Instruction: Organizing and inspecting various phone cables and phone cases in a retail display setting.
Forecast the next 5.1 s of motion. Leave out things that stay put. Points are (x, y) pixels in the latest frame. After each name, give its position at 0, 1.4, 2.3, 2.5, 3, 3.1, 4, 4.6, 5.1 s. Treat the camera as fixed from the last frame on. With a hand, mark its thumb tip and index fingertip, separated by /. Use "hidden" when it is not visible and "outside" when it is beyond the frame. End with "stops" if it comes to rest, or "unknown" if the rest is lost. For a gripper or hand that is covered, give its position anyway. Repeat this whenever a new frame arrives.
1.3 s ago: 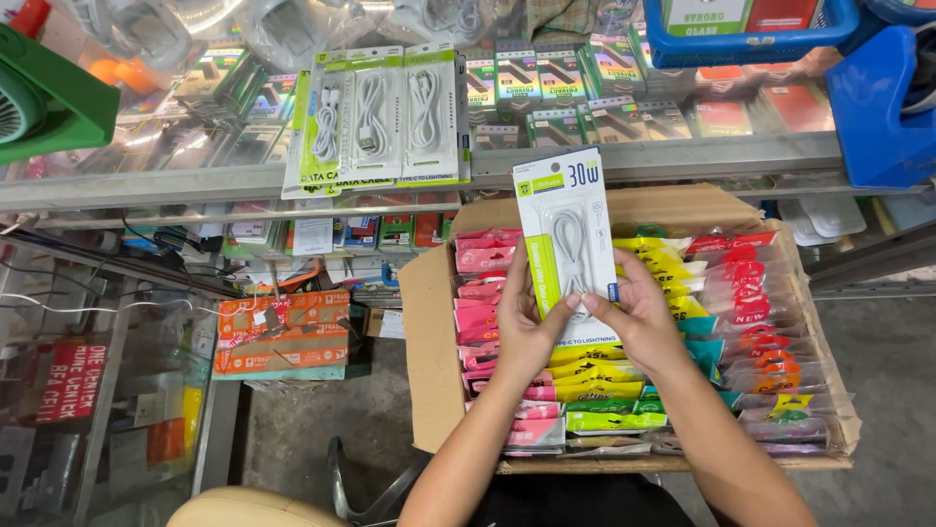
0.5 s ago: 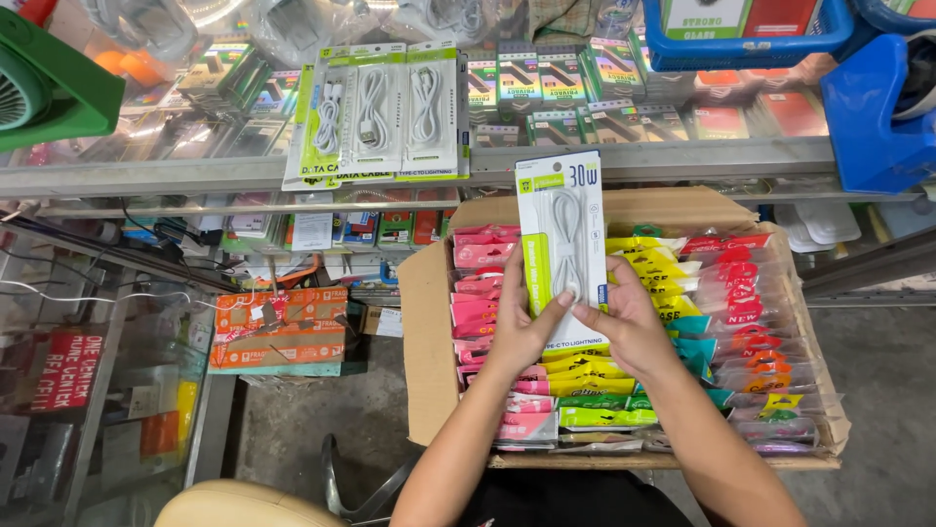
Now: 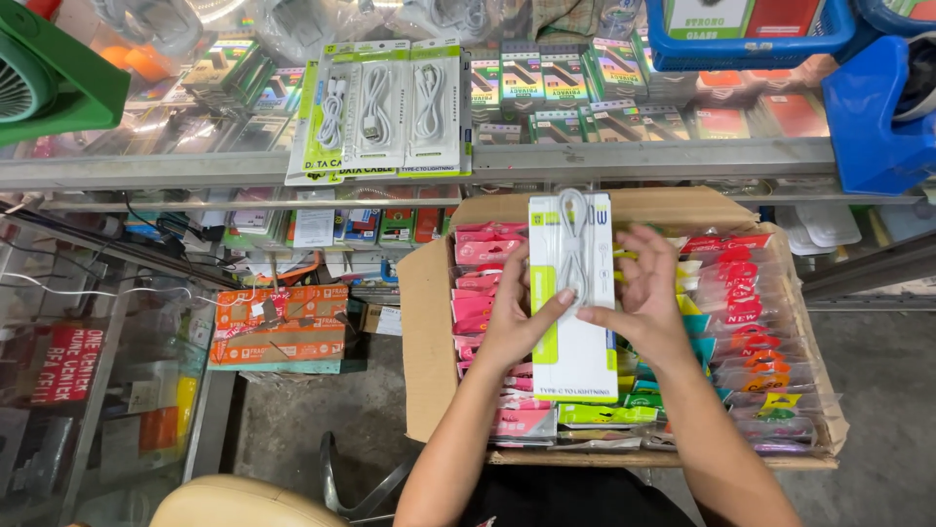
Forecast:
white and green 30W cable backing card: (572, 299) (586, 367) (591, 349) (587, 341) (592, 343) (592, 343) (573, 310) (488, 280) (470, 283)
white cable in clear blister: (572, 255) (714, 228) (604, 330) (594, 353) (598, 354) (597, 356) (579, 324) (504, 287) (485, 285)
left hand: (566, 295)/(537, 241) (603, 348)/(609, 288) (576, 281)/(589, 267) (567, 273)/(587, 265) (570, 277)/(590, 266) (571, 278)/(590, 267) (556, 273)/(548, 243) (471, 296)/(428, 274) (443, 302)/(392, 273)
right hand: (581, 308)/(621, 234) (715, 234)/(725, 209) (640, 341)/(625, 356) (626, 366)/(612, 384) (628, 370)/(617, 386) (630, 370)/(618, 385) (608, 361)/(609, 303) (560, 332)/(583, 269) (550, 303)/(566, 253)

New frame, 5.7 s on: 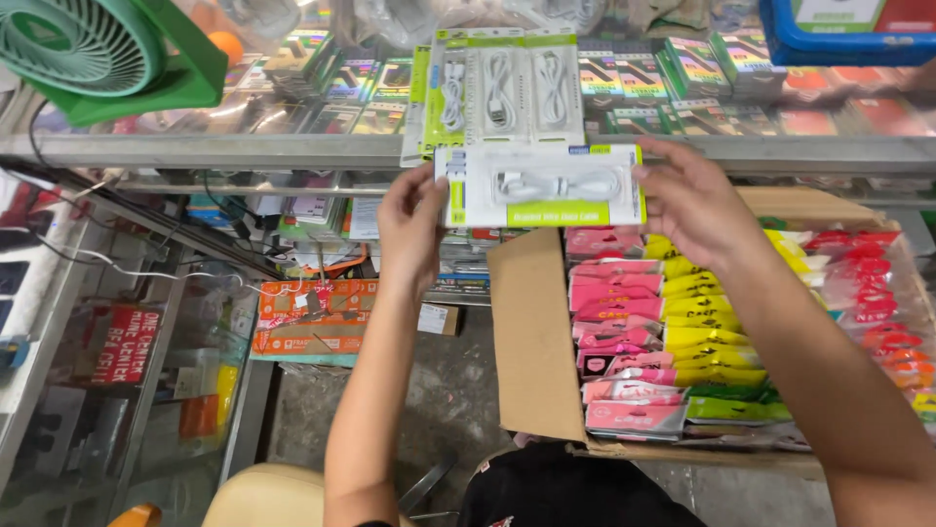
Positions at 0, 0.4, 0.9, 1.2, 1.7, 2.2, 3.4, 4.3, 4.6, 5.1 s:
white and green 30W cable backing card: (540, 186) (501, 101) (497, 74) (498, 75) (503, 74) (511, 71) stops
white cable in clear blister: (557, 184) (515, 97) (509, 71) (511, 70) (515, 70) stops
left hand: (440, 183)/(439, 168) (417, 106)/(420, 94) (419, 83)/(415, 72) (422, 85)/(414, 77) (425, 77)/(414, 68) (423, 59)/(432, 65) (535, 251)/(495, 188) (841, 313)/(831, 308) (896, 318)/(903, 282) (852, 215)/(863, 197)
right hand: (642, 171)/(635, 139) (590, 87)/(587, 64) (578, 68)/(583, 47) (577, 72)/(583, 54) (584, 69)/(601, 47) (593, 77)/(585, 68) outside outside outside (917, 230)/(911, 199)

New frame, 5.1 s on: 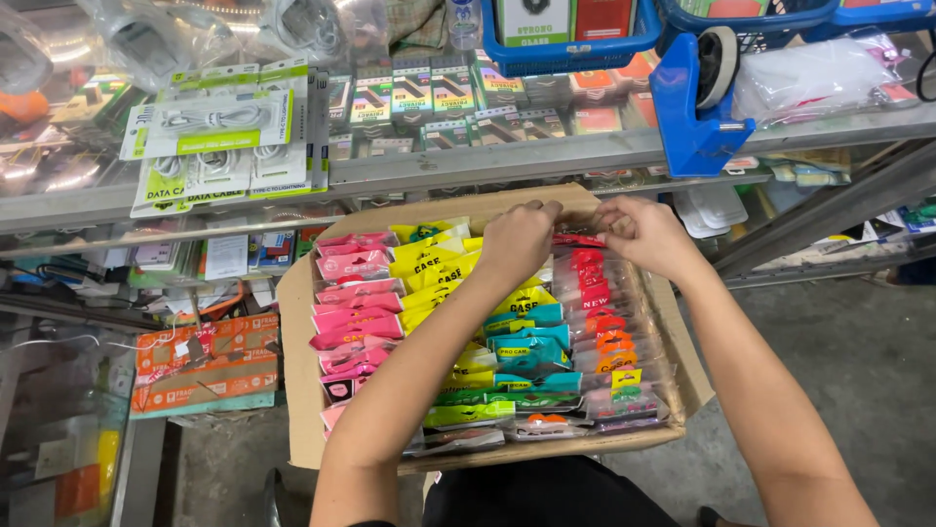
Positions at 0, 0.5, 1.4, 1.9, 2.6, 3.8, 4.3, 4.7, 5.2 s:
yellow phone case: hidden hidden (573, 247) (512, 311) (455, 306) (415, 282) (419, 294) (413, 295) (437, 303)
clear plastic case sleeve: hidden hidden (582, 224) (515, 296) (454, 292) (411, 266) (413, 276) (409, 281) (439, 287)
white foam insert: hidden hidden hidden hidden hidden (415, 282) (419, 294) (413, 295) (438, 305)
left hand: (544, 231)/(552, 213) (552, 235)/(556, 231) (553, 244)/(539, 163) (498, 310)/(490, 261) (419, 300)/(432, 276) (394, 302)/(396, 263) (395, 307)/(401, 271) (392, 313)/(395, 275) (415, 330)/(414, 286)
right hand: (606, 237)/(600, 209) (591, 229)/(588, 221) (600, 247)/(603, 214) (537, 288)/(530, 268) (483, 329)/(482, 304) (475, 344)/(479, 320) (480, 347)/(480, 339) (474, 352)/(474, 340) (474, 355)/(481, 342)

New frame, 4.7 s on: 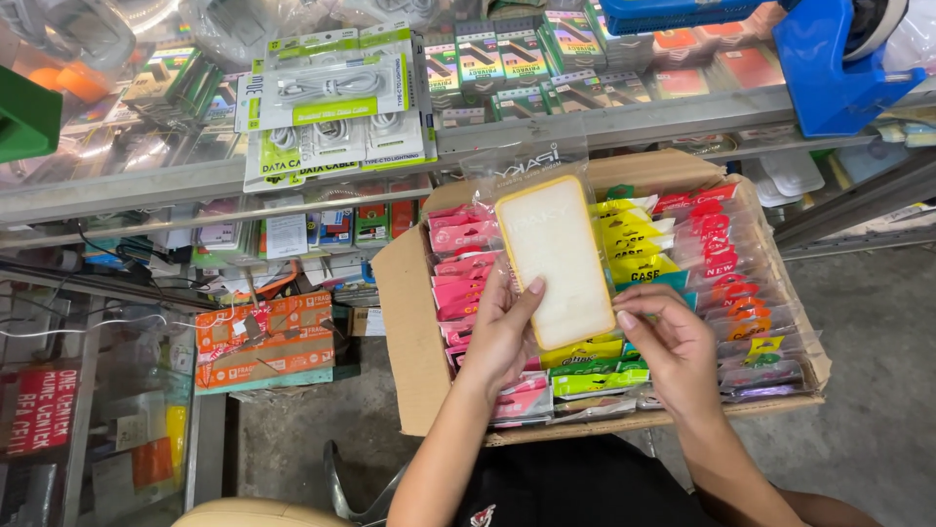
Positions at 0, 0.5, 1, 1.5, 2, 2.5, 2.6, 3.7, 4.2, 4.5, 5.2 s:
yellow phone case: (556, 263) (581, 272) (580, 269) (573, 267) (605, 269) (566, 255) (552, 252) (550, 284) (548, 293) (571, 299) (612, 357)
clear plastic case sleeve: (551, 249) (582, 254) (582, 251) (571, 243) (612, 249) (562, 242) (546, 239) (534, 273) (521, 277) (438, 252) (474, 229)
white foam insert: (556, 263) (582, 273) (582, 270) (573, 268) (608, 273) (567, 257) (552, 252) (550, 287) (549, 294) (571, 299) (612, 357)
left hand: (540, 281)/(533, 244) (568, 299)/(557, 254) (573, 294)/(561, 255) (564, 288)/(545, 241) (591, 312)/(581, 273) (559, 290)/(544, 250) (547, 277)/(528, 238) (575, 328)/(575, 290) (560, 316)/(557, 279) (479, 286)/(431, 209) (487, 260)/(448, 206)
right hand: (624, 320)/(624, 308) (618, 324)/(626, 311) (622, 321)/(628, 311) (623, 328)/(626, 318) (610, 332)/(617, 318) (609, 343)/(618, 333) (611, 351)/(619, 339) (608, 332)/(608, 318) (608, 326)/(613, 314) (648, 331)/(650, 319) (664, 384)/(643, 359)

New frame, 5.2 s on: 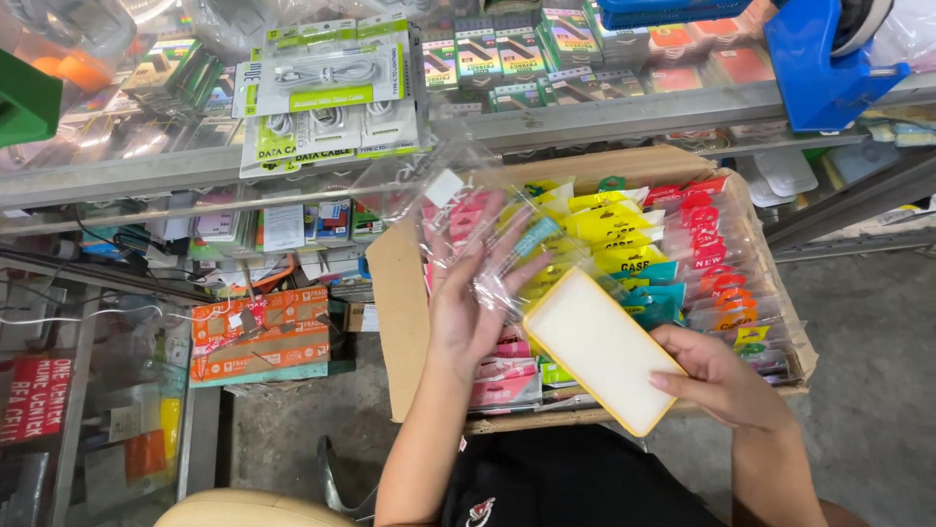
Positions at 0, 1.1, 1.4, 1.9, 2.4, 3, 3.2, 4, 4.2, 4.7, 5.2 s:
yellow phone case: (604, 350) (672, 249) (616, 256) (562, 280) (568, 290) (576, 290) (574, 287) (551, 281) (559, 287) (561, 275) (585, 273)
clear plastic case sleeve: (468, 217) (555, 263) (554, 256) (548, 261) (554, 264) (566, 271) (565, 265) (546, 261) (550, 264) (545, 257) (566, 266)
white foam insert: (604, 350) (672, 249) hidden hidden hidden hidden hidden hidden hidden hidden hidden
left hand: (480, 248)/(443, 194) (574, 347)/(539, 241) (574, 336)/(523, 248) (519, 283)/(567, 258) (504, 271)/(572, 259) (570, 309)/(578, 270) (567, 312)/(562, 257) (554, 300)/(543, 259) (546, 294)/(541, 256) (564, 310)/(543, 261) (590, 323)/(547, 251)
right hand: (654, 377)/(634, 353) (676, 312)/(680, 270) (646, 321)/(653, 269) (580, 357)/(574, 303) (597, 366)/(608, 303) (606, 361)/(615, 298) (633, 338)/(645, 273) (604, 328)/(631, 286) (553, 352)/(577, 292) (577, 343)/(583, 294) (613, 339)/(613, 286)

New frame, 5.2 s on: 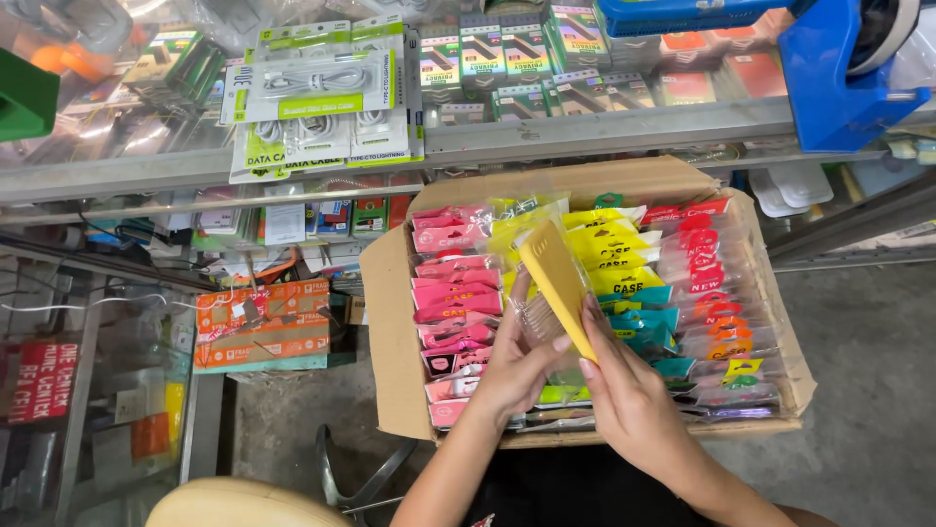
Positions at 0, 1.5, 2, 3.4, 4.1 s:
yellow phone case: (563, 293) (564, 303) (566, 304) (648, 278) (569, 316)
white foam insert: hidden hidden hidden (558, 313) (537, 320)
left hand: (567, 344)/(529, 267) (585, 358)/(536, 270) (581, 354)/(530, 268) (561, 348)/(546, 283) (536, 310)/(539, 273)
right hand: (587, 363)/(589, 310) (594, 378)/(585, 314) (594, 376)/(583, 316) (697, 325)/(682, 275) (575, 387)/(581, 331)

